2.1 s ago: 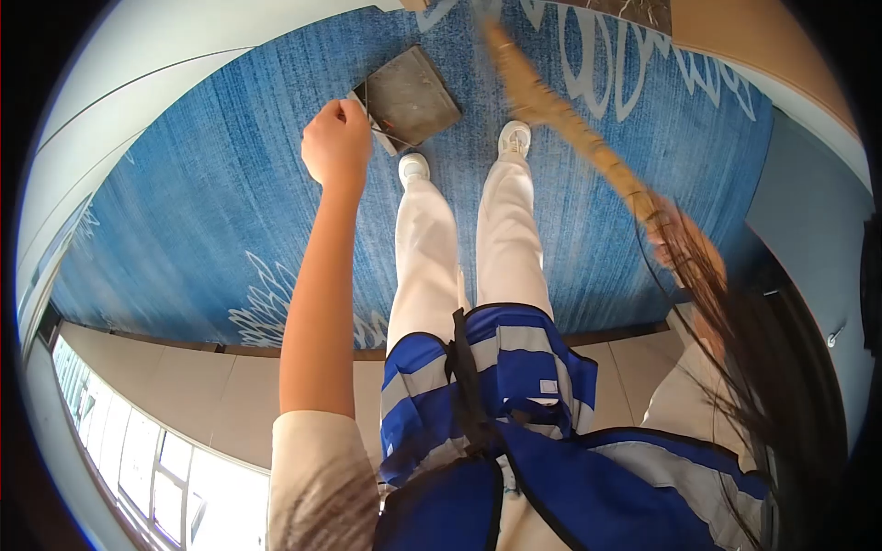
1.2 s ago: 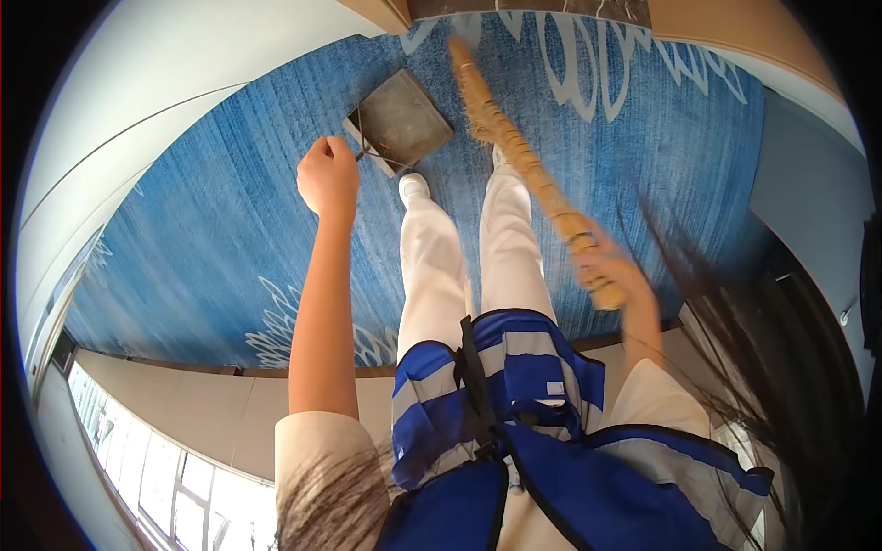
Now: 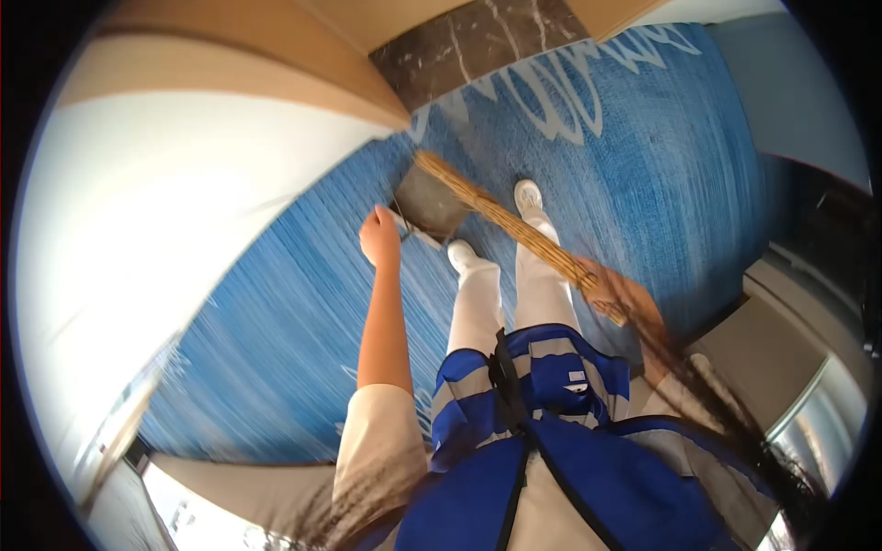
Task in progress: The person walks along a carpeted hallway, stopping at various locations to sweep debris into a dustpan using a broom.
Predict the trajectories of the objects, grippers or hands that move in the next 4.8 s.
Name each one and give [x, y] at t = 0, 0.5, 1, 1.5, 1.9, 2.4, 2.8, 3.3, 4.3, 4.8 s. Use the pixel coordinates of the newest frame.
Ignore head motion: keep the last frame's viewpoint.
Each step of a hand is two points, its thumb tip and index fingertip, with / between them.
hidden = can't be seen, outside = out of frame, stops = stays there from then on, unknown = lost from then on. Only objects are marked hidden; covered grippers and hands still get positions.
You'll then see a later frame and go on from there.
long-handled metal dustpan: [430, 204] [475, 225] [595, 198] [737, 158] [778, 173] [800, 203] [797, 205] [804, 200] stops
straw broom: [507, 223] [665, 311] [677, 350] [709, 306] [740, 304] [763, 318] [771, 290] [783, 204] [781, 212] [796, 270]
left hand: [379, 209]/[388, 220] [405, 249]/[408, 264] [535, 140]/[529, 165] [733, 105]/[728, 112] [789, 134]/[776, 121] [812, 174]/[807, 163] [811, 180]/[807, 170] stops
right hand: [590, 303]/[576, 262] [636, 346]/[640, 341] [668, 361]/[663, 363] [675, 364]/[671, 365] [722, 338]/[719, 337] [761, 316]/[755, 319] [773, 279]/[763, 289] [789, 193]/[781, 207] [783, 203]/[778, 213] [798, 276]/[791, 281]

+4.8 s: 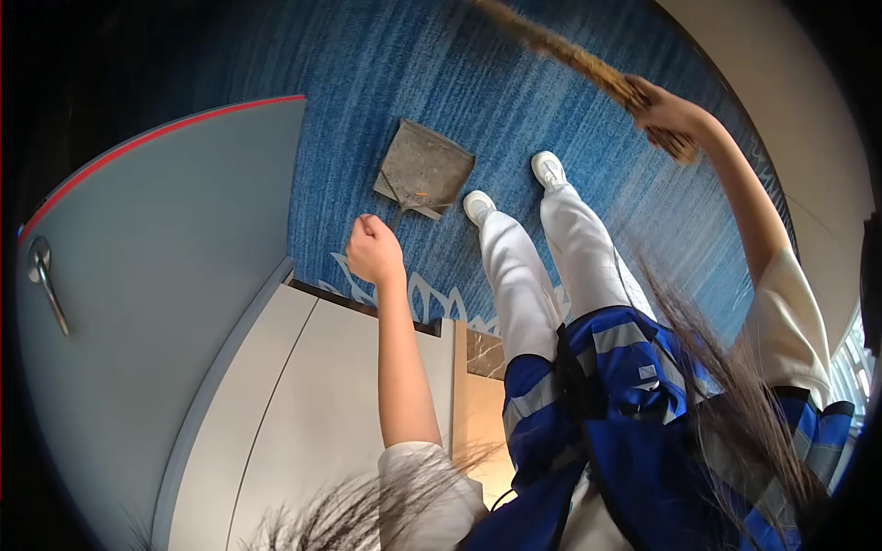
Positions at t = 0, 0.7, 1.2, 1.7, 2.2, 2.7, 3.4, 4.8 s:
long-handled metal dustpan: [423, 171] [406, 189] [406, 188] [402, 195] [415, 181] [419, 177] [403, 183] [380, 183]
straw broom: [586, 65] [476, 192] [583, 53] [478, 195] [596, 57] [490, 175] [559, 52] [474, 168]
right hand: [639, 125]/[627, 80] [564, 275]/[544, 231] [597, 98]/[597, 63] [555, 267]/[542, 219] [598, 93]/[605, 64] [539, 272]/[534, 217] [563, 79]/[564, 44] [521, 273]/[530, 219]

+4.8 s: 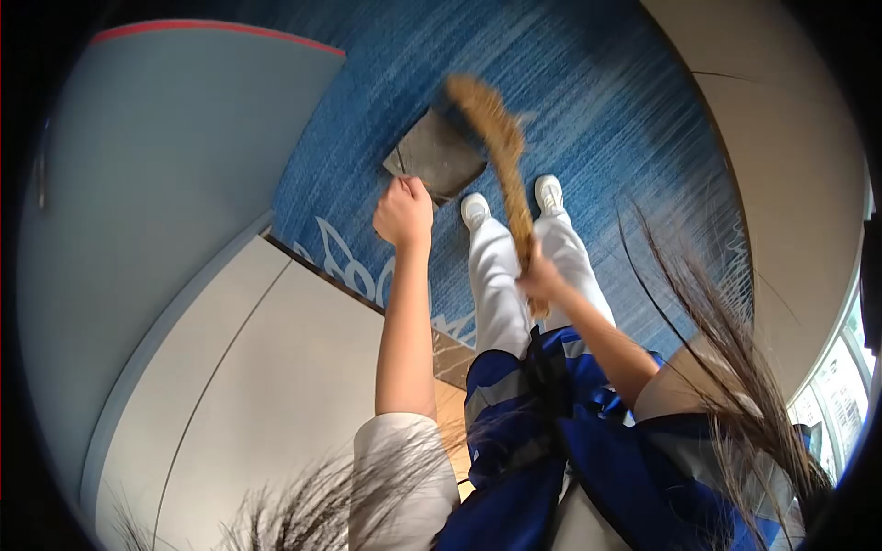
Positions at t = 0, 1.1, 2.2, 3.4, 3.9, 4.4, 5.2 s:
long-handled metal dustpan: [436, 156] [431, 11] hidden hidden hidden [142, 7] [123, 32]
straw broom: [506, 172] [689, 43] hidden hidden hidden hidden hidden
left hand: [405, 177]/[408, 195] [326, 50]/[329, 73] unknown
right hand: [522, 278]/[542, 232] [743, 104]/[741, 104] unknown

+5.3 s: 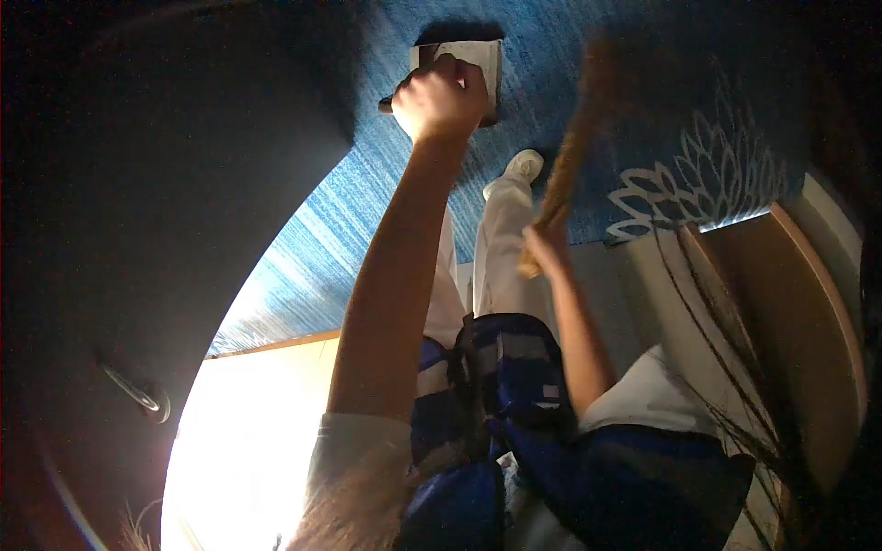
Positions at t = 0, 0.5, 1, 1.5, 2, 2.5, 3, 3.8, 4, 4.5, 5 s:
long-handled metal dustpan: [463, 69] [469, 70] [489, 79] [494, 76] [493, 79] [481, 72] [417, 163] [352, 379] [333, 409] [281, 426] [234, 406]
straw broom: [569, 158] [613, 178] [620, 134] [582, 190] [672, 111] [508, 183] [598, 320] [501, 264] [439, 278] [279, 391] [188, 348]
left hand: [460, 69]/[452, 80] [460, 66]/[454, 77] [460, 68]/[457, 78] [458, 69]/[452, 82] [460, 72]/[455, 79] [460, 70]/[449, 71] [415, 231]/[409, 214] [344, 394]/[351, 389] [329, 422]/[340, 417] [294, 440]/[307, 438] [255, 444]/[260, 445]
right hand: [529, 228]/[555, 202] [617, 222]/[625, 186] [583, 177]/[592, 171] [594, 283]/[599, 241] [654, 139]/[652, 141] [513, 290]/[537, 256] [572, 380]/[570, 365] [601, 299]/[602, 278] [530, 297]/[529, 275] [295, 403]/[293, 387] [205, 362]/[205, 353]

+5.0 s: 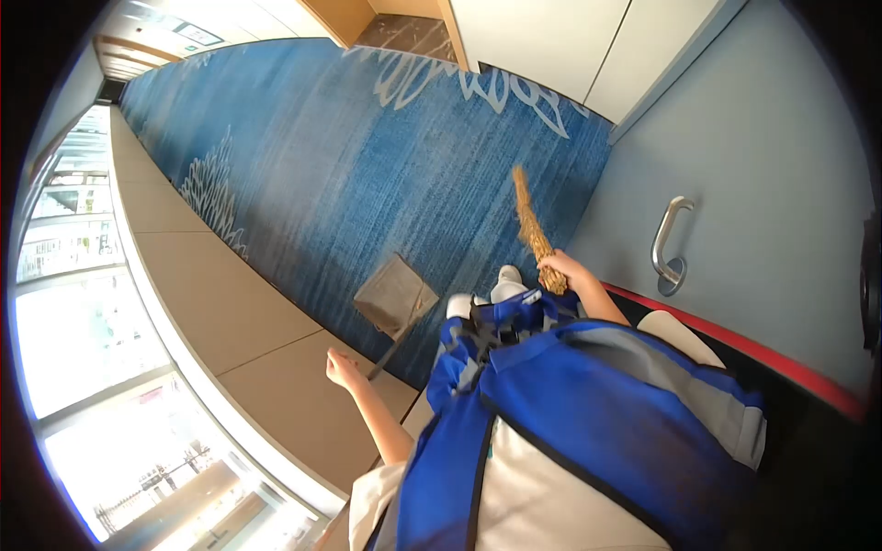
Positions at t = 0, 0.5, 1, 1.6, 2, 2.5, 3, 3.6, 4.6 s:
long-handled metal dustpan: [395, 296] [371, 180] [412, 72] [419, 51] [398, 45] [393, 44] [401, 42] stops
straw broom: [533, 234] [527, 158] [549, 114] [535, 76] [462, 80] [448, 66] [463, 70] [485, 61] [481, 58]
left hand: [329, 349]/[343, 360] [318, 180]/[325, 193] [372, 81]/[368, 92] [399, 49]/[396, 57] [394, 39]/[399, 50] stops
right hand: [538, 265]/[542, 262] [533, 178]/[533, 182] [553, 131]/[555, 137] [529, 86]/[540, 91] [442, 97]/[461, 97] [451, 59]/[465, 71] [444, 84]/[461, 84] [481, 66]/[496, 71] [479, 58]/[492, 66]

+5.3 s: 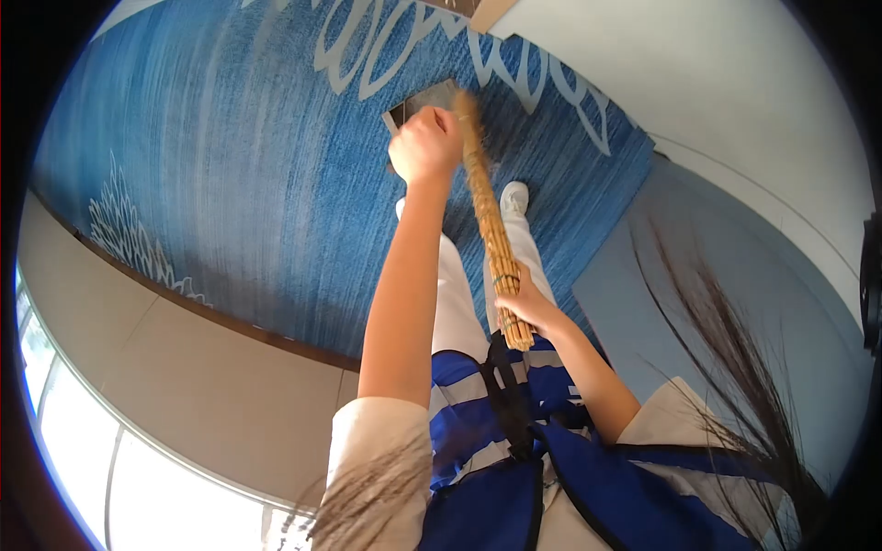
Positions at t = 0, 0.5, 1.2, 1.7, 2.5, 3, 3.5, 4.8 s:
long-handled metal dustpan: [426, 112] [337, 172] [200, 331] [205, 377] [175, 357] [121, 348] [121, 339] [124, 349]
straw broom: [487, 214] [535, 295] [329, 187] [197, 128] [79, 257] [66, 269] [88, 290] [100, 290]
left hand: [440, 113]/[438, 130] [384, 193]/[373, 202] [239, 365]/[255, 365] [228, 416]/[235, 411] [196, 395]/[197, 387] [134, 375]/[139, 371] [125, 352]/[129, 350] [125, 352]/[127, 349]
right hand: [497, 304]/[511, 262] [593, 390]/[589, 364] [499, 418]/[506, 379] [209, 95]/[220, 94] [67, 251]/[74, 239] [63, 263]/[64, 257] [84, 284]/[82, 276] [99, 283]/[95, 281]

